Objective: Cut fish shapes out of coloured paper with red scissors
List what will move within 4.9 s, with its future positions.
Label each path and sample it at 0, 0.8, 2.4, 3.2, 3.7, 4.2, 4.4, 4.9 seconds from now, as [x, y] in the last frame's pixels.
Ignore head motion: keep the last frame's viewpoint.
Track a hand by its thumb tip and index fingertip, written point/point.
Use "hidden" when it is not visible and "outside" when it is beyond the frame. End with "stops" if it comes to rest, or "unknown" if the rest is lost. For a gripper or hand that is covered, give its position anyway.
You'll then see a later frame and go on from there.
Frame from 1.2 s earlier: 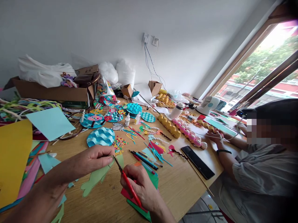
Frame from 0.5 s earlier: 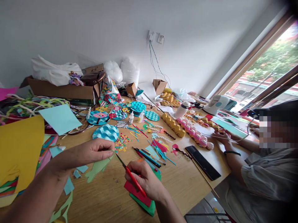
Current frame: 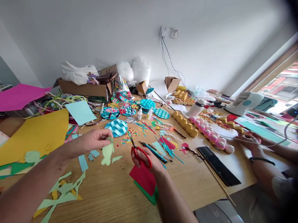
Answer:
light green paper fish: [108, 153] [128, 152] stops
stringy light green paper scrap: [63, 197] [63, 197] [63, 197] [63, 197] [63, 197] [64, 196] [67, 188] [67, 188]
left hand: [113, 143]/[110, 144] [124, 145]/[122, 149] unknown

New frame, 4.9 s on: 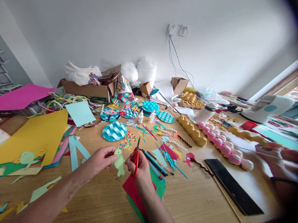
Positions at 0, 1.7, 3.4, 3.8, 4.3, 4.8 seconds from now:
red scissors: [136, 157] [129, 164] [162, 180] [166, 162] [133, 150] [132, 149]
light green paper fish: [119, 162] [27, 159] stops
red paper sheet: [133, 192] [133, 192] [143, 182] [135, 150] [117, 141] [116, 141]
left hand: [120, 156]/[116, 160] [23, 142]/[24, 140] [137, 166]/[139, 170] [128, 149]/[129, 145] [111, 146]/[111, 145] [105, 151]/[101, 160]
right hand: [126, 161]/[131, 159] [121, 167]/[125, 168] [159, 182]/[162, 185] [154, 160]/[158, 163] [119, 153]/[125, 145] [120, 152]/[127, 147]

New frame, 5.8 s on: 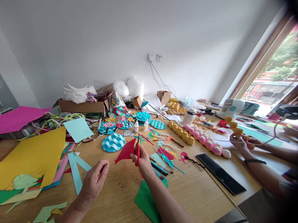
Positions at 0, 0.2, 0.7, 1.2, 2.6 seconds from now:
red scissors: [138, 151] [138, 151] [137, 153] [136, 153] [131, 157]
red paper sheet: [127, 152] [124, 150] [122, 153] [120, 155] [111, 161]
left hand: [107, 165]/[109, 167] [108, 166]/[110, 168] [106, 163]/[105, 160] [107, 160]/[111, 163] [115, 166]/[111, 165]
right hand: [129, 153]/[134, 151] [128, 155]/[134, 151] [126, 159]/[131, 153] [127, 160]/[130, 154] [122, 163]/[127, 157]

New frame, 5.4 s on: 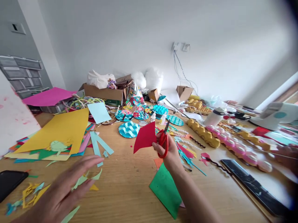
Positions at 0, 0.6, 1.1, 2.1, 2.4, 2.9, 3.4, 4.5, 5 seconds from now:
red scissors: [163, 139] [160, 154] [162, 171] [138, 184] [139, 185] [140, 184] [141, 182] [142, 184] [141, 185]
red paper sheet: [145, 137] [132, 147] [124, 136] [127, 143] [127, 144] [128, 146] [129, 148] [132, 152] [132, 153]
left hand: [91, 180]/[100, 162] [133, 153]/[134, 148] [130, 144]/[126, 146] [131, 151]/[130, 152] [132, 152]/[130, 154] [132, 153]/[127, 159] [133, 155]/[127, 163] [136, 159]/[129, 168] [136, 157]/[137, 156]
right hand: [151, 143]/[156, 139] [144, 157]/[151, 152] [152, 162]/[154, 173] [130, 177]/[137, 189] [131, 175]/[137, 192] [131, 176]/[134, 193] [132, 175]/[131, 190] [134, 172]/[135, 191] [132, 175]/[135, 193]

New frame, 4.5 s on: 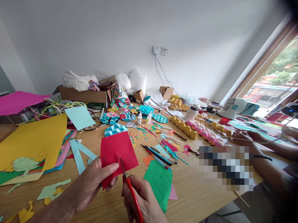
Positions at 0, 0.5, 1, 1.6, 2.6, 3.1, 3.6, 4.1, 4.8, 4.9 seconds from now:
red scissors: [130, 186] [130, 188] [130, 188] [131, 188] [136, 189] [132, 188] [137, 191] [134, 192] [130, 189] [130, 189]
red paper sheet: [118, 155] [118, 156] [119, 159] [121, 161] [116, 159] [117, 162] [116, 163] [117, 164] [117, 168] [117, 167]
left hand: [122, 162]/[116, 172] [122, 160]/[123, 158] [123, 162]/[124, 161] [124, 165]/[129, 161] [120, 160]/[123, 157] [120, 162]/[122, 163] [121, 162]/[126, 158] [121, 163]/[125, 160] [119, 168]/[126, 162] [119, 168]/[126, 162]
right hand: [120, 176]/[123, 196] [119, 179]/[124, 198] [124, 180]/[125, 199] [125, 180]/[125, 198] [128, 183]/[133, 203] [123, 180]/[127, 201] [127, 188]/[135, 207] [125, 188]/[132, 205] [121, 182]/[127, 201] [120, 182]/[126, 201]

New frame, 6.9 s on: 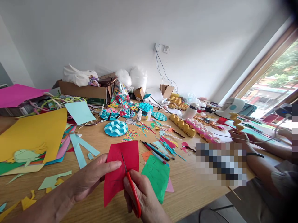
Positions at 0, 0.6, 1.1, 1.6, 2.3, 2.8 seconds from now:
red scissors: [130, 181] [129, 181] [130, 182] [127, 184] [120, 178] [131, 145]
red paper sheet: [121, 167] [119, 171] [120, 176] [117, 180] [103, 183] [102, 167]
left hand: [125, 163]/[128, 162] [122, 161]/[122, 166] [126, 168]/[127, 171] [123, 172]/[123, 174] [111, 167]/[111, 176] [111, 153]/[111, 153]
right hand: [122, 176]/[125, 192] [124, 179]/[121, 194] [125, 177]/[120, 190] [122, 177]/[118, 192] [118, 168]/[114, 191] [120, 148]/[126, 150]

